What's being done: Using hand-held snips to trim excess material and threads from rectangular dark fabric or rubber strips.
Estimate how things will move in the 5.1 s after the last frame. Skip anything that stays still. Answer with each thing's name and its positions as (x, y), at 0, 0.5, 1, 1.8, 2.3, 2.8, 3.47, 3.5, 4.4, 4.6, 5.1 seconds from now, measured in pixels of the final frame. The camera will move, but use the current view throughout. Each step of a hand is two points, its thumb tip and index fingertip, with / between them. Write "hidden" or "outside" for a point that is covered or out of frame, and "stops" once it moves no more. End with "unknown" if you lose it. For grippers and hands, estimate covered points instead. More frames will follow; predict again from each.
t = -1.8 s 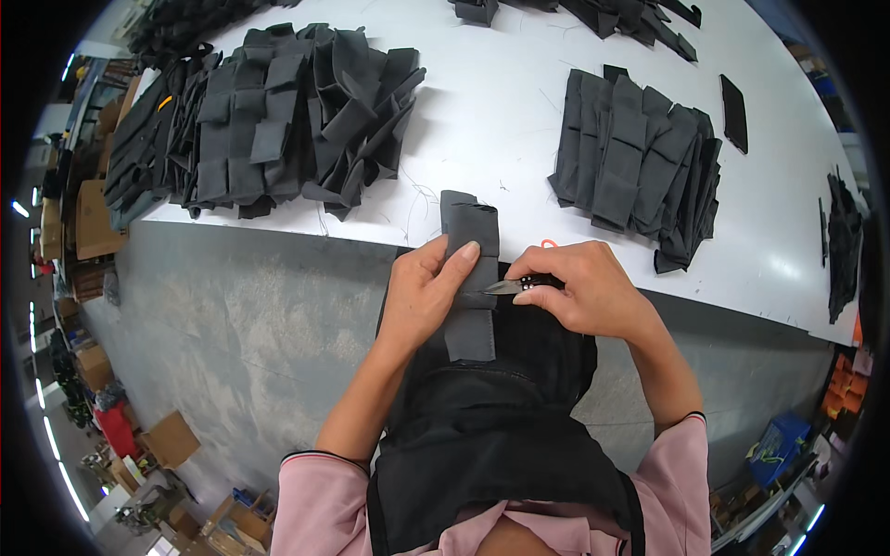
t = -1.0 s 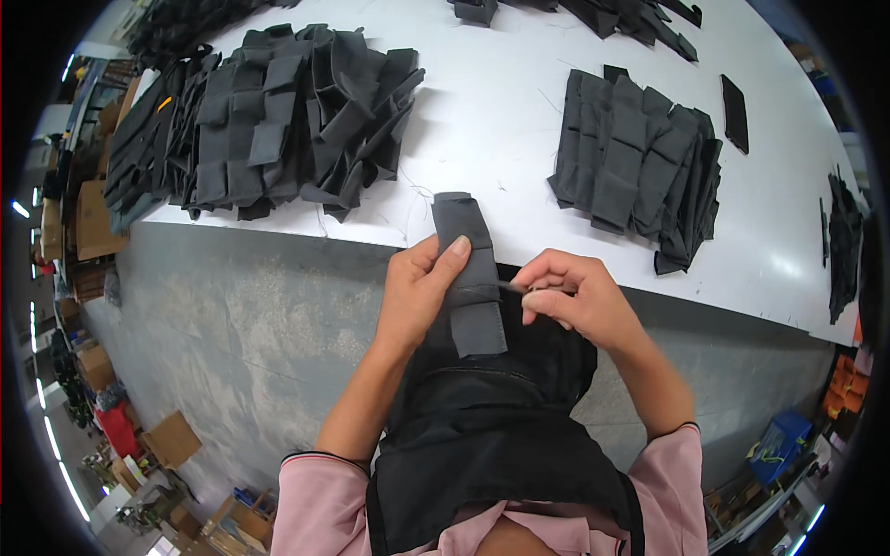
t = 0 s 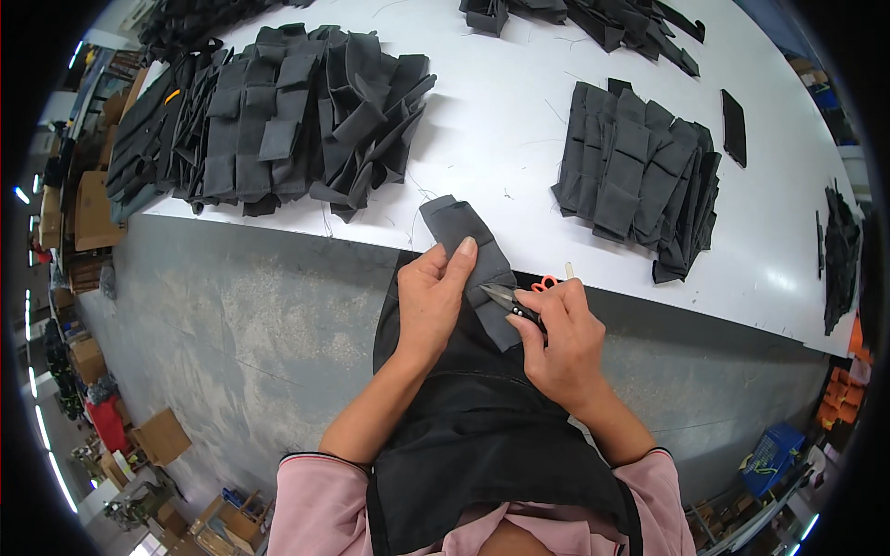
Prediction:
black thread snips with orange loop: (516, 306) (523, 310) (540, 300) (564, 291) (636, 189) (626, 177) (577, 209) (575, 207) (566, 240) (543, 250) (525, 264)
dark grey stitched fabric strip: (476, 271) (481, 277) (474, 262) (480, 240) (342, 74) stops
dark grey stitched fabric strip: (623, 164) (623, 164) (623, 164) (623, 164) (623, 164) (623, 153) (551, 191) (550, 189) (491, 266) (485, 275) (479, 288)
left hand: (470, 239)/(466, 277) (475, 239)/(471, 277) (476, 226)/(469, 256) (481, 208)/(477, 232) (265, 165)/(298, 112) (544, 172)/(544, 139) (553, 258)/(541, 185) (552, 263)/(539, 182) (458, 186)/(486, 228) (455, 198)/(482, 242) (467, 206)/(486, 255)
right hand: (517, 317)/(525, 296) (519, 318)/(527, 297) (534, 310)/(543, 288) (554, 294)/(562, 273) (630, 194)/(646, 171) (613, 175)/(633, 176) (543, 219)/(560, 180) (538, 223)/(558, 178) (531, 239)/(534, 215) (523, 260)/(540, 220) (529, 276)/(522, 248)

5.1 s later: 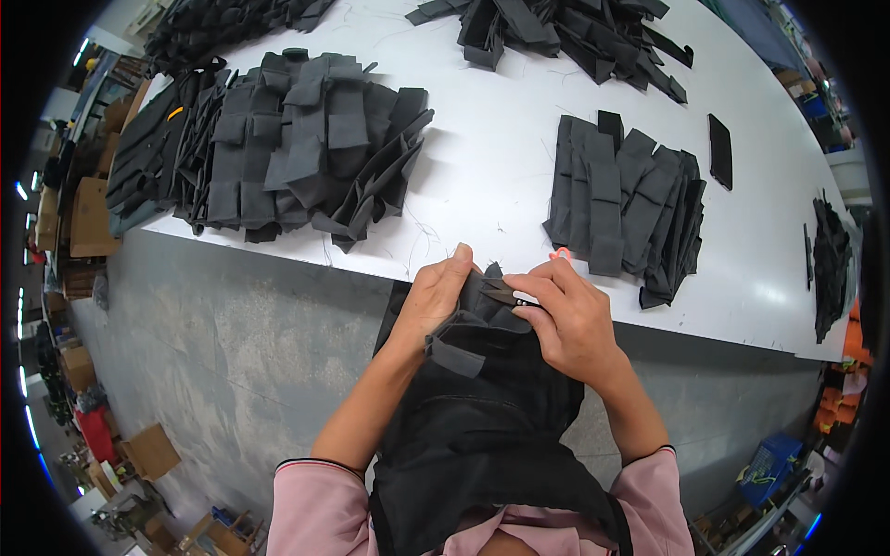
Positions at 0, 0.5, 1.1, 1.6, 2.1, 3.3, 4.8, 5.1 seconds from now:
black thread snips with orange loop: (517, 297) (531, 300) (588, 311) (520, 338) (512, 338) (537, 318) (514, 314) (517, 280)
dark grey stitched fabric strip: (474, 320) (476, 322) (481, 312) (475, 336) (472, 335) (504, 285) (464, 268) (457, 254)
left hand: (463, 242)/(481, 288) (464, 248)/(480, 292) (466, 261)/(473, 296) (471, 274)/(476, 309) (472, 275)/(479, 309) (494, 305)/(484, 259) (479, 307)/(461, 260) (479, 280)/(454, 242)
right hand: (522, 308)/(515, 282) (532, 311)/(528, 286) (562, 341)/(577, 333) (534, 346)/(526, 326) (520, 349)/(514, 328) (525, 314)/(521, 302) (514, 325)/(519, 301) (506, 291)/(512, 270)

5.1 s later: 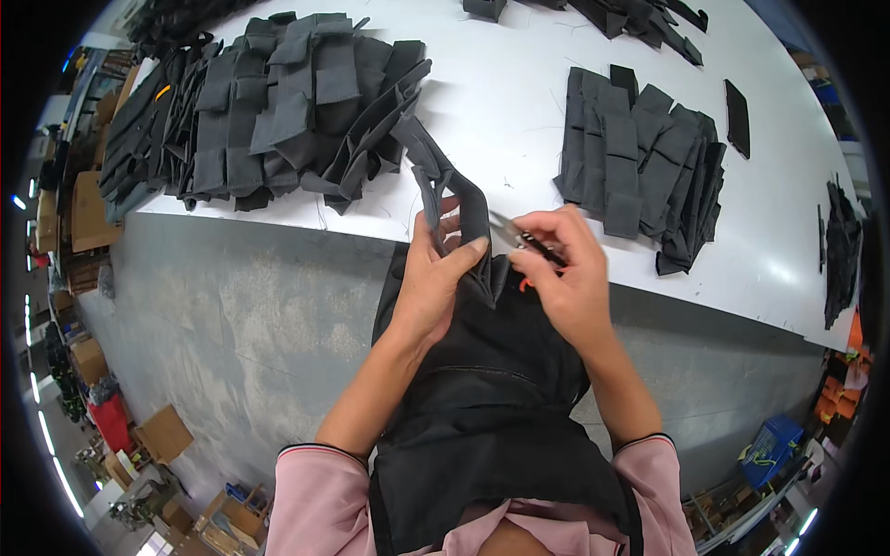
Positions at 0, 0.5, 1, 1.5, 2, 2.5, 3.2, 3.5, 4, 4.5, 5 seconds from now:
black thread snips with orange loop: (527, 240) (517, 284) (505, 296) (498, 302) (499, 316) (497, 285) (500, 288) (493, 285) (494, 287) (520, 277) (526, 292)
dark grey stitched fabric strip: (460, 211) (450, 216) (450, 229) (448, 224) (453, 226) (460, 218) (461, 221) (457, 223) (460, 220) (463, 228) (466, 231)
left hand: (485, 240)/(457, 200) (477, 225)/(459, 198) (450, 217)/(467, 195) (420, 205)/(463, 182) (429, 212)/(468, 189) (441, 231)/(482, 201) (445, 238)/(484, 208) (441, 239)/(481, 209) (445, 240)/(475, 210) (439, 239)/(469, 218) (443, 241)/(469, 229)
right hand: (515, 253)/(521, 229) (507, 292)/(509, 275) (496, 307)/(499, 283) (498, 310)/(503, 289) (489, 319)/(488, 300) (497, 293)/(499, 269) (501, 293)/(501, 270) (490, 294)/(492, 267) (491, 291)/(495, 272) (516, 283)/(521, 263) (525, 300)/(532, 278)

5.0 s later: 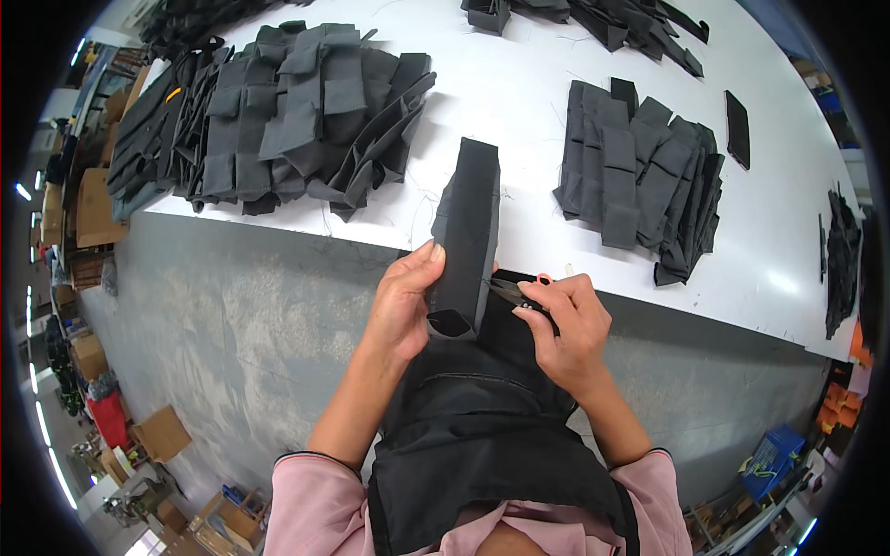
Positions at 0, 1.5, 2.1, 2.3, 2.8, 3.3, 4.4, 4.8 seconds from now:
black thread snips with orange loop: (523, 299) (528, 302) (477, 314) (475, 321) (475, 322) (476, 328) (489, 327) (487, 329)
dark grey stitched fabric strip: (466, 239) (481, 252) (454, 264) (455, 266) (467, 271) (472, 273) (482, 273) (486, 272)
left hand: (443, 248)/(469, 237) (458, 257)/(479, 253) (457, 260)/(457, 291) (457, 262)/(460, 297) (471, 266)/(476, 299) (467, 268)/(473, 298) (480, 264)/(477, 303) (480, 273)/(501, 293)
right hand: (522, 306)/(529, 285) (516, 309)/(520, 288) (475, 317)/(476, 299) (475, 326)/(477, 309) (486, 326)/(487, 311) (480, 329)/(478, 314) (495, 331)/(495, 316) (488, 333)/(488, 316)

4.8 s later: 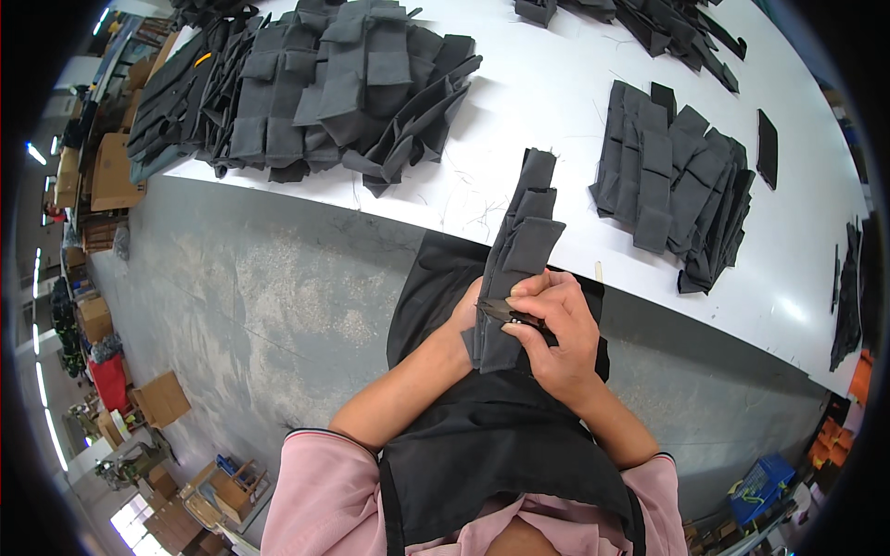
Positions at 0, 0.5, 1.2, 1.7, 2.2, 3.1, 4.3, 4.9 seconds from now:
black thread snips with orange loop: (516, 318) (518, 312) (539, 310) (561, 266) (564, 271) (557, 280) (567, 259) (571, 251)
dark grey stitched fabric strip: (519, 261) (511, 260) (497, 263) (503, 268) (502, 270) (512, 283) (508, 302) (493, 299)
left hand: (512, 262)/(532, 284) (504, 260)/(518, 283) (486, 236)/(518, 230) (495, 248)/(517, 248) (497, 252)/(520, 253) (516, 269)/(517, 245) (503, 241)/(530, 241) (496, 247)/(528, 229)
right hand: (516, 323)/(520, 306) (511, 321)/(510, 304) (518, 320)/(532, 289) (558, 274)/(566, 257) (553, 279)/(562, 261) (556, 288)/(560, 264) (564, 268)/(565, 250) (566, 261)/(568, 242)

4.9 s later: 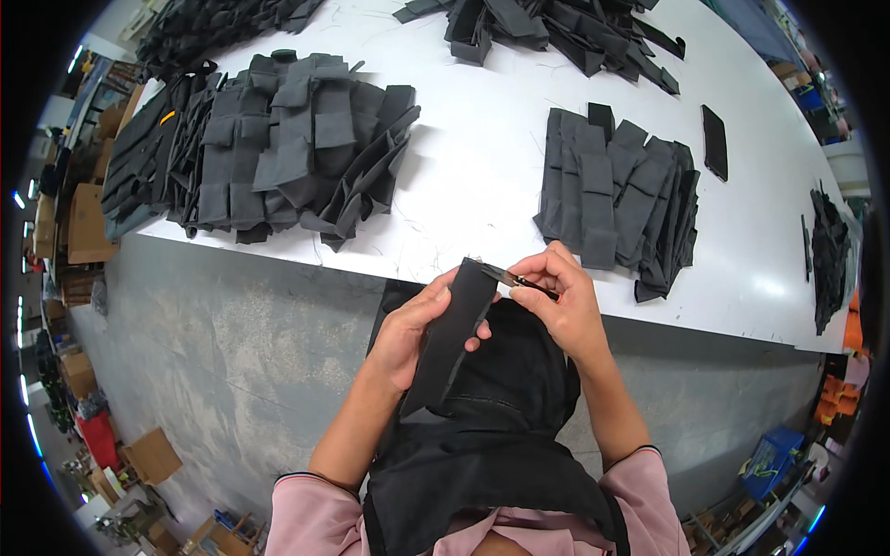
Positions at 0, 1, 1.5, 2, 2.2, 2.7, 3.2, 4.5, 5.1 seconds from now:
black thread snips with orange loop: (517, 282) (524, 283) (519, 302) (529, 297) (534, 298) (517, 293) (523, 279) (507, 322) (490, 313)
dark grey stitched fabric strip: (449, 336) (455, 339) (455, 347) (430, 312) (430, 313) (439, 336) (453, 346) (461, 330) (466, 308)
left hand: (445, 290)/(476, 267) (463, 302)/(484, 277) (466, 304)/(486, 280) (466, 307)/(478, 282) (464, 307)/(476, 284) (467, 307)/(465, 269) (473, 303)/(477, 271) (471, 316)/(475, 309) (471, 324)/(464, 296)
right hand: (514, 293)/(514, 275) (517, 295)/(523, 278) (510, 308)/(516, 289) (521, 302)/(529, 285) (525, 303)/(529, 288) (503, 299)/(509, 284) (515, 291)/(523, 278) (502, 327)/(507, 307) (488, 323)/(489, 302)

